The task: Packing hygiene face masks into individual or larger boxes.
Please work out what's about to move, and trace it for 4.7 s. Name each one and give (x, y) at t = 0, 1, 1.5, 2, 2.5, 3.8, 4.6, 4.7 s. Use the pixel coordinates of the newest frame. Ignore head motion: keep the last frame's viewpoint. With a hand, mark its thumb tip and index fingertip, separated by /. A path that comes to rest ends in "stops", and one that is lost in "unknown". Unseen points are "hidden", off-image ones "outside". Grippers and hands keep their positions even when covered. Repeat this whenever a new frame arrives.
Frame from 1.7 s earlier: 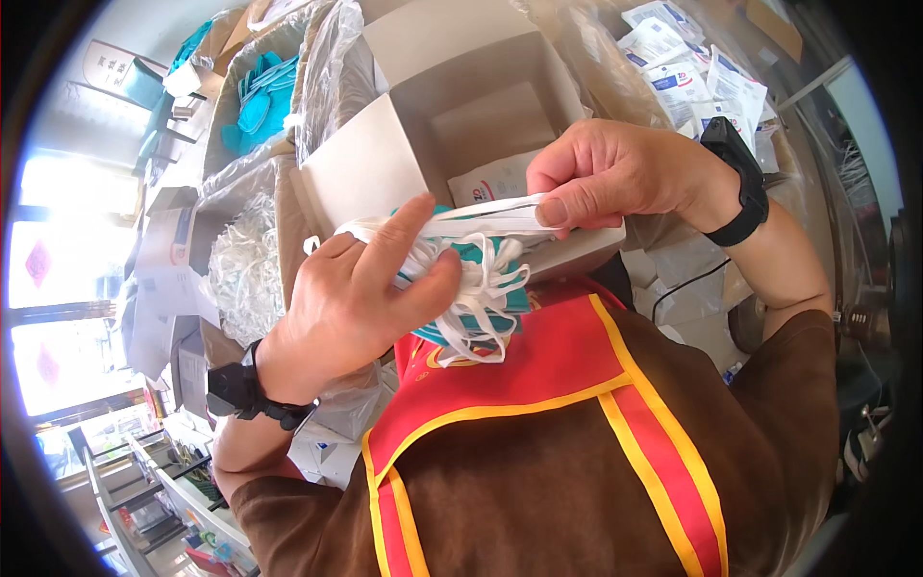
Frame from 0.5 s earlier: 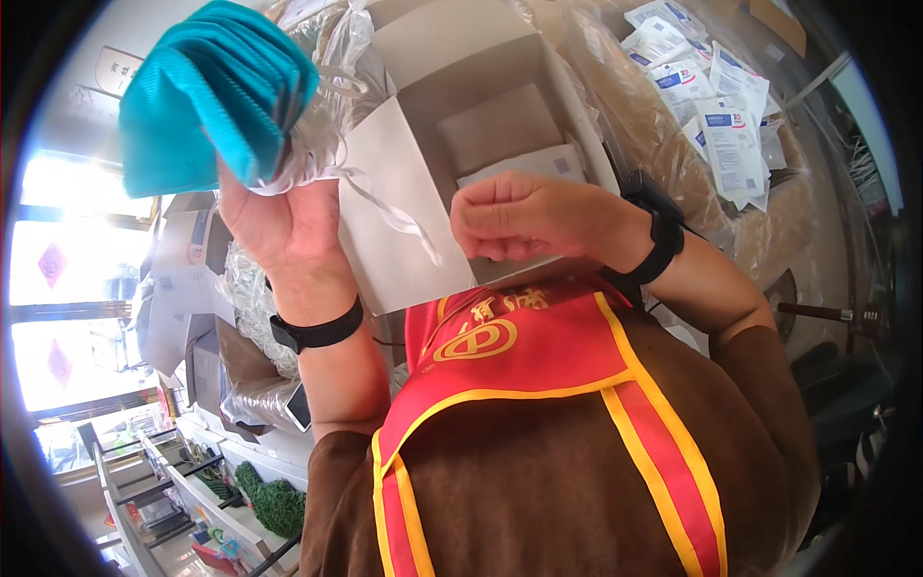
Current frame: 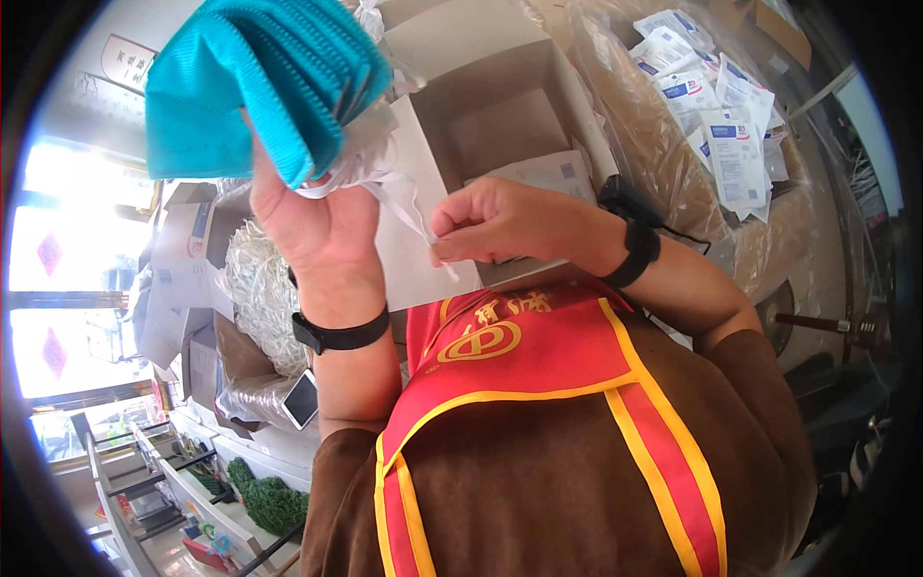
stack of teal face masks: (264, 89) (275, 158) (399, 169) (442, 180) (460, 209) (486, 120) (498, 305) (493, 311)
single white elastic strap: (421, 228) (724, 279) hidden hidden hidden hidden hidden hidden
bunch of white elastic straps: hidden hidden hidden hidden hidden hidden (560, 415) (578, 430)
left hand: (234, 147)/(266, 81) (256, 185)/(251, 172) (367, 180)/(368, 164) (408, 194)/(409, 177) (451, 193)/(429, 139) (433, 163)/(458, 118) (467, 361)/(470, 337) (455, 376)/(442, 369)
right hand: (438, 246)/(442, 252) (712, 257)/(708, 264) (687, 354)/(684, 354) (678, 313)/(675, 317) (522, 191)/(485, 108) (558, 112)/(521, 119) (569, 452)/(599, 415) (592, 471)/(622, 429)

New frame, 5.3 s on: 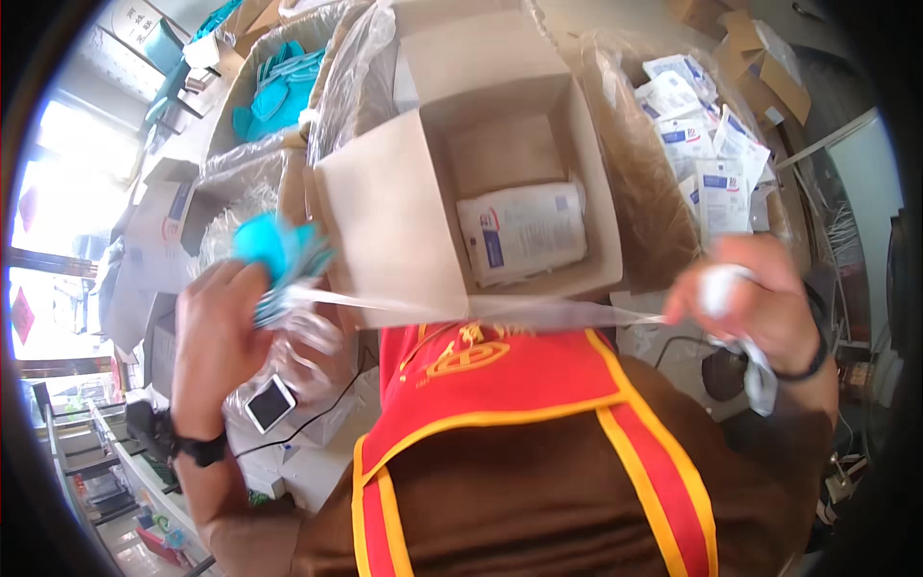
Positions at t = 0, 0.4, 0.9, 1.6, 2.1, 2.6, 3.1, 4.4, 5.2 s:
stack of teal face masks: (281, 257) (431, 157) (521, 250) (439, 178) (473, 237) (443, 354) (430, 161) (482, 188) (458, 229)
bunch of white elastic straps: (728, 310) (538, 270) (487, 407) (540, 211) (522, 294) (686, 385) (526, 200) (560, 232) (546, 293)
left hand: (280, 320)/(256, 298) (400, 223)/(410, 198) (475, 332)/(489, 288) (410, 255)/(410, 225) (466, 295)/(477, 250) (402, 402)/(397, 389) (409, 225)/(399, 198) (485, 249)/(468, 184) (405, 229)/(426, 207)
right hand: (716, 293)/(706, 313) (474, 253)/(461, 236) (513, 438)/(529, 420) (531, 202)/(514, 207) (528, 342)/(524, 302) (683, 429)/(693, 393) (512, 194)/(493, 182) (520, 205)/(483, 154) (550, 342)/(526, 308)

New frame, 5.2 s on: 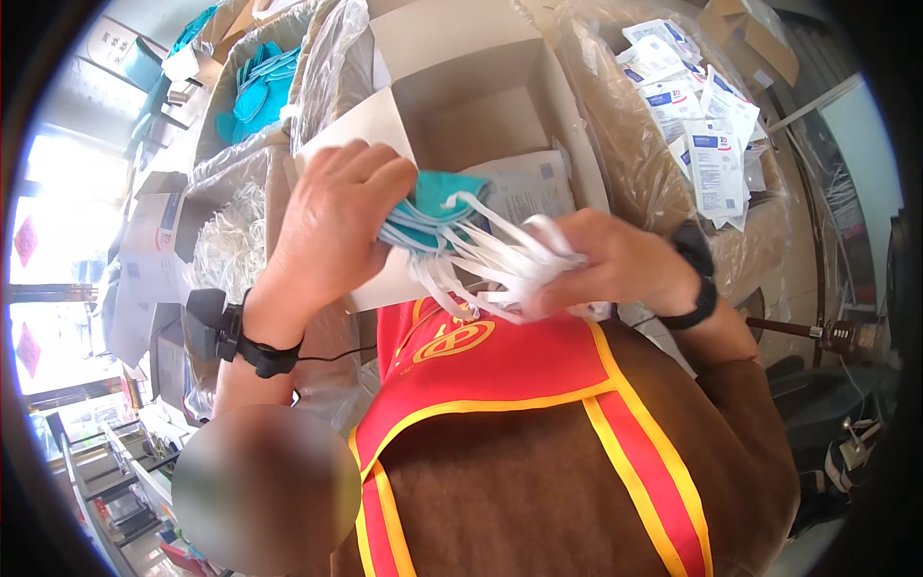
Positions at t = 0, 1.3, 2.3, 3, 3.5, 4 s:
stack of teal face masks: (433, 209) (415, 136) (323, 220) (391, 128) (476, 330) (353, 230)
bunch of white elastic straps: (531, 267) (512, 214) (662, 219) (525, 262) (575, 420) (642, 239)
left hand: (378, 216)/(396, 190) (371, 187)/(387, 169) (301, 279)/(296, 247) (363, 170)/(368, 150) (442, 372)/(446, 350) (340, 226)/(337, 190)
right hand: (539, 319)/(513, 285) (493, 215)/(460, 184) (652, 205)/(625, 188) (500, 269)/(480, 256) (576, 474)/(588, 430) (629, 197)/(625, 210)

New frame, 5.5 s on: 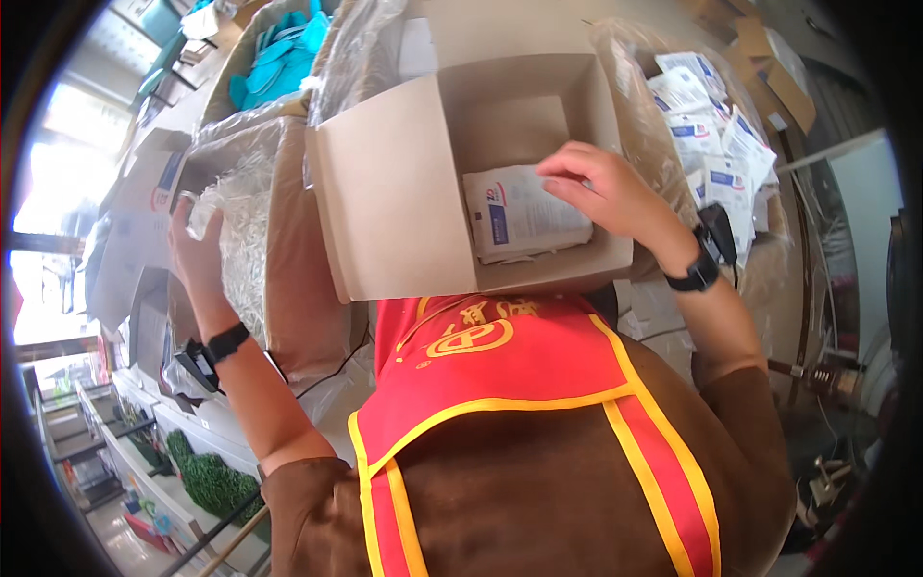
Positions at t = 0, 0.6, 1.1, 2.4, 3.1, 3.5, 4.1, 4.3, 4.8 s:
white printed mask packets: (526, 211) (521, 217) (547, 218) (541, 189) (550, 241) (515, 198) (550, 253) (509, 251) (530, 283)
few teal masks with white straps: hidden hidden hidden hidden hidden (483, 268) (510, 228) (489, 235) (538, 248)
left hand: (217, 210)/(183, 199) (414, 203)/(409, 187) (502, 178)/(498, 180) (465, 157)/(467, 157) (485, 163)/(488, 178) (421, 134)/(432, 151) (487, 172)/(491, 174) (449, 140)/(467, 163) (448, 204)/(438, 147)
right hand: (550, 188)/(543, 174) (530, 196)/(525, 186) (541, 191)/(549, 176) (573, 174)/(577, 141) (520, 194)/(524, 188) (533, 365)/(533, 360) (533, 200)/(544, 198) (534, 271)/(543, 272) (580, 247)/(600, 237)

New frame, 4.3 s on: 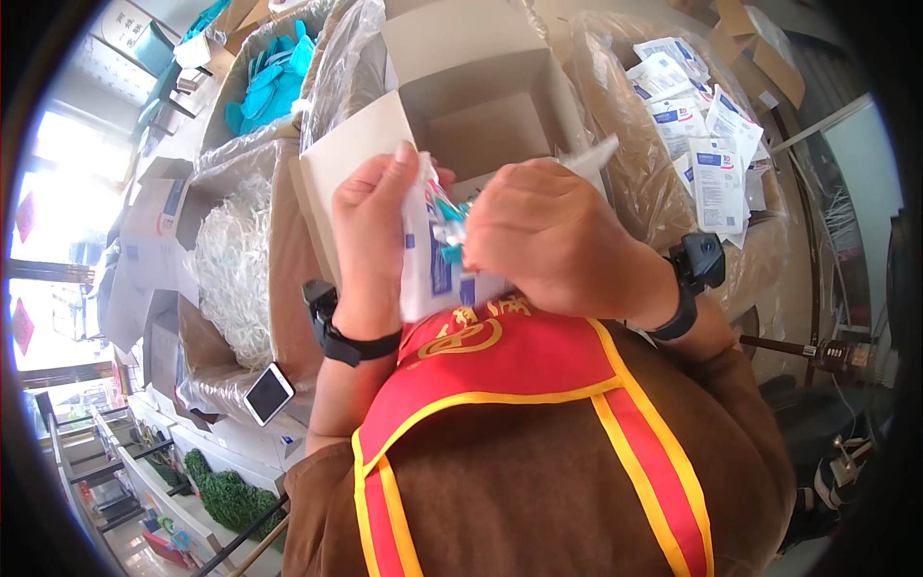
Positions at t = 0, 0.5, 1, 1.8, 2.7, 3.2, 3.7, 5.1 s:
white printed mask packets: (476, 245) (489, 271) (498, 302) (533, 272) (662, 159) (691, 110) hidden hidden
few teal masks with white straps: (451, 231) (490, 236) (499, 267) (509, 262) (235, 164) (441, 149) (498, 148) (288, 260)
left hand: (411, 149)/(432, 168) (416, 208)/(400, 156) (480, 298)/(488, 240) (459, 273)/(475, 256) (228, 220)/(218, 185) (396, 165)/(369, 162) (458, 177)/(439, 148) (184, 191)/(218, 209)
right hand: (492, 259)/(498, 259) (532, 232)/(549, 219) (530, 267)/(548, 260) (564, 269)/(549, 204) (705, 189)/(694, 188) (725, 118)/(724, 116) (552, 151)/(555, 126) (473, 157)/(464, 144)

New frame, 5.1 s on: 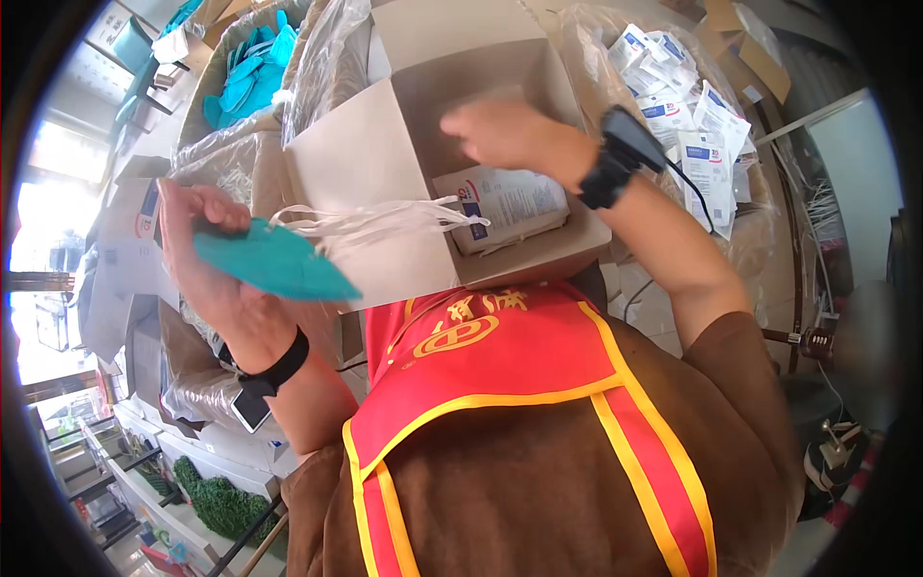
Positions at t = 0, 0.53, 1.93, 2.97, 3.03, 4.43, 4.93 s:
few teal masks with white straps: (277, 260) (388, 295) (453, 283) (439, 306) (440, 308) (405, 365) (384, 326)
white printed mask packets: (502, 205) (497, 210) (531, 227) (523, 245) (524, 244) (529, 262) (488, 274)
left hand: (162, 187)/(200, 206) (404, 205)/(391, 203) (463, 164)/(459, 171) (481, 195)/(472, 193) (482, 192)/(470, 194) (492, 275)/(488, 220) (434, 258)/(435, 224)
right hand: (465, 147)/(456, 134) (506, 180)/(507, 178) (484, 184)/(496, 166) (507, 191)/(515, 174) (506, 197)/(513, 181) (492, 227)/(487, 218) (566, 275)/(556, 225)

